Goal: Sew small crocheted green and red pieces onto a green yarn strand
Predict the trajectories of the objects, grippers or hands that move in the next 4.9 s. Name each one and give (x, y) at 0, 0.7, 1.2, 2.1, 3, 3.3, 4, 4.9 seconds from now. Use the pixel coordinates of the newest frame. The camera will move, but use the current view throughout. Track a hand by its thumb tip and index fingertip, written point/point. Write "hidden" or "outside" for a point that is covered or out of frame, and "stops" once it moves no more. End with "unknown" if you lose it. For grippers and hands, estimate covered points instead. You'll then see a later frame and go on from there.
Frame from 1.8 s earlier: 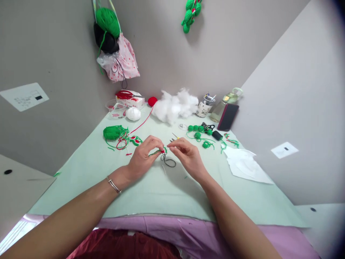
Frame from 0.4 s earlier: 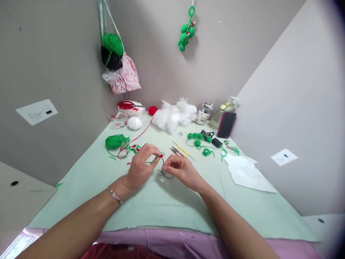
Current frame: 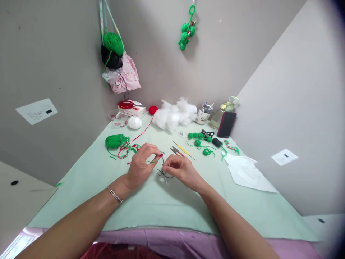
small green and red crocheted piece: (161, 155) (168, 163) (166, 163) (163, 157) (168, 159) (169, 161) (169, 163) (162, 154)
sewing needle with black thread: (163, 166) (178, 156) (219, 149) (178, 157) (173, 163) (173, 165) (174, 167) (171, 157)
left hand: (158, 156)/(161, 156) (170, 166)/(167, 164) (168, 165)/(165, 162) (165, 159)/(163, 157) (157, 146)/(157, 149) (169, 162)/(167, 149) (169, 166)/(170, 162) (162, 152)/(160, 154)
right hand: (163, 168)/(165, 172) (181, 148)/(181, 151) (225, 136)/(227, 137) (180, 156)/(180, 159) (173, 159)/(174, 164) (173, 161)/(175, 165) (172, 161)/(173, 166) (175, 157)/(172, 161)

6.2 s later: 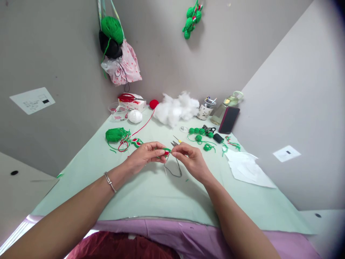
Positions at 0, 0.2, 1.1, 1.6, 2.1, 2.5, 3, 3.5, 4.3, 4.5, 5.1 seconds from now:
small green and red crocheted piece: (167, 152) (167, 151) (163, 154) (160, 148) (160, 146) (163, 148) (163, 149) (164, 149) (172, 159) (169, 156) (166, 152)
sewing needle with black thread: (171, 153) (171, 152) (165, 155) (188, 155) (226, 154) (169, 152) (168, 154) (165, 156) (186, 146) (211, 135) (191, 143)
left hand: (166, 151)/(166, 153) (167, 151)/(165, 151) (167, 156)/(164, 155) (161, 150)/(158, 149) (161, 146)/(158, 145) (164, 148)/(160, 147) (165, 151)/(161, 149) (163, 151)/(163, 152) (170, 160)/(169, 158) (168, 155)/(166, 155) (164, 149)/(161, 149)
right hand: (173, 153)/(172, 156) (173, 151)/(172, 154) (170, 157)/(166, 161) unknown

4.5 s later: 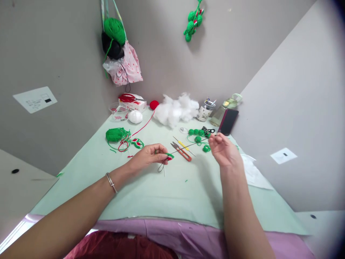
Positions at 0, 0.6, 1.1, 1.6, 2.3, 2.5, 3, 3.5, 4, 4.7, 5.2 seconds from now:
small green and red crocheted piece: (169, 156) (166, 152) (166, 155) (167, 151) (168, 153) (168, 152) (162, 149) (166, 151) stops
sewing needle with black thread: (211, 136) (191, 144) (169, 156) (172, 151) (175, 145) (175, 144) (171, 152) stops
left hand: (168, 156)/(166, 155) (164, 149)/(162, 150) (166, 152)/(165, 153) (168, 154)/(167, 156) (169, 155)/(165, 159) (169, 156)/(165, 159) (166, 153)/(160, 153) (166, 155)/(165, 154) (165, 152)/(164, 154) (166, 153)/(163, 157) (165, 155)/(166, 156)
right hand: (218, 132)/(221, 136) (199, 139)/(195, 134) (172, 155)/(165, 152) (173, 150)/(171, 150) (178, 148)/(176, 140) (178, 149)/(175, 141) (174, 152)/(171, 155) (175, 151)/(170, 151) (178, 149)/(174, 152) (179, 150)/(174, 152) (177, 151)/(172, 153)

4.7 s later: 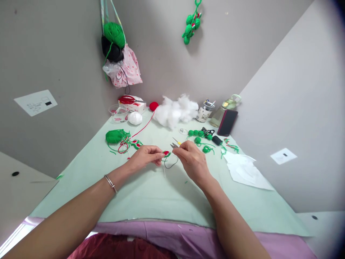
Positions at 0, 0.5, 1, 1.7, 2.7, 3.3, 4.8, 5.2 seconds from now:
small green and red crocheted piece: (166, 154) (167, 154) (168, 152) (167, 151) (161, 150) (164, 146) (164, 148) (164, 149)
sewing needle with black thread: (172, 152) (172, 153) (172, 152) (170, 150) (251, 155) (192, 152) (166, 154) (167, 155)
left hand: (166, 155)/(163, 158) (164, 157)/(166, 157) (166, 154)/(166, 155) (168, 154)/(166, 155) (160, 152)/(157, 153) (162, 148)/(160, 149) (164, 152)/(160, 150) (162, 149)/(163, 147)
right hand: (179, 151)/(174, 153) (176, 152)/(172, 154) (175, 151)/(175, 153) (174, 151)/(168, 150) (259, 137)/(256, 137) (196, 142)/(196, 132) (168, 156)/(167, 161) (170, 155)/(168, 159)

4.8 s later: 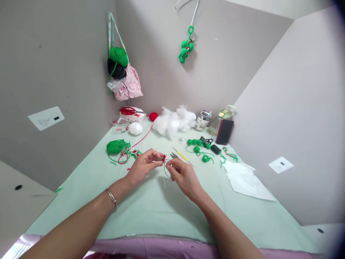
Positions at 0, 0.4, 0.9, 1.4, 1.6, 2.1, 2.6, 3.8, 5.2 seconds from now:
sewing needle with black thread: (166, 165) (167, 166) (167, 167) (168, 166) (169, 165) (168, 165) (168, 161) (174, 158) (170, 164)
right hand: (168, 167)/(166, 171) (170, 165)/(168, 170) (169, 165)/(167, 170) (169, 165)/(167, 170) (169, 163)/(167, 167) (170, 163)/(166, 164) (171, 165)/(167, 162) (180, 160)/(176, 161) (174, 164)/(170, 166)

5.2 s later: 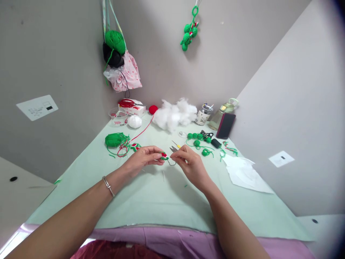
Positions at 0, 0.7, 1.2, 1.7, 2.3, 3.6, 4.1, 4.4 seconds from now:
sewing needle with black thread: (170, 157) (166, 156) (156, 170) (223, 169) (170, 157) (166, 156) (185, 160) (300, 188)
left hand: (163, 155)/(164, 155) (165, 156)/(162, 157) (164, 159)/(159, 157) (161, 153)/(158, 152) (162, 154)/(161, 153) (166, 157)/(164, 157) (163, 156)/(159, 155) (160, 154)/(156, 152)
right hand: (174, 157)/(170, 159) (171, 158)/(166, 158) (165, 172)/(159, 176) (225, 155)/(220, 156) (175, 157)/(171, 162) (170, 158)/(165, 157) (197, 149)/(196, 154) (338, 168)/(309, 174)

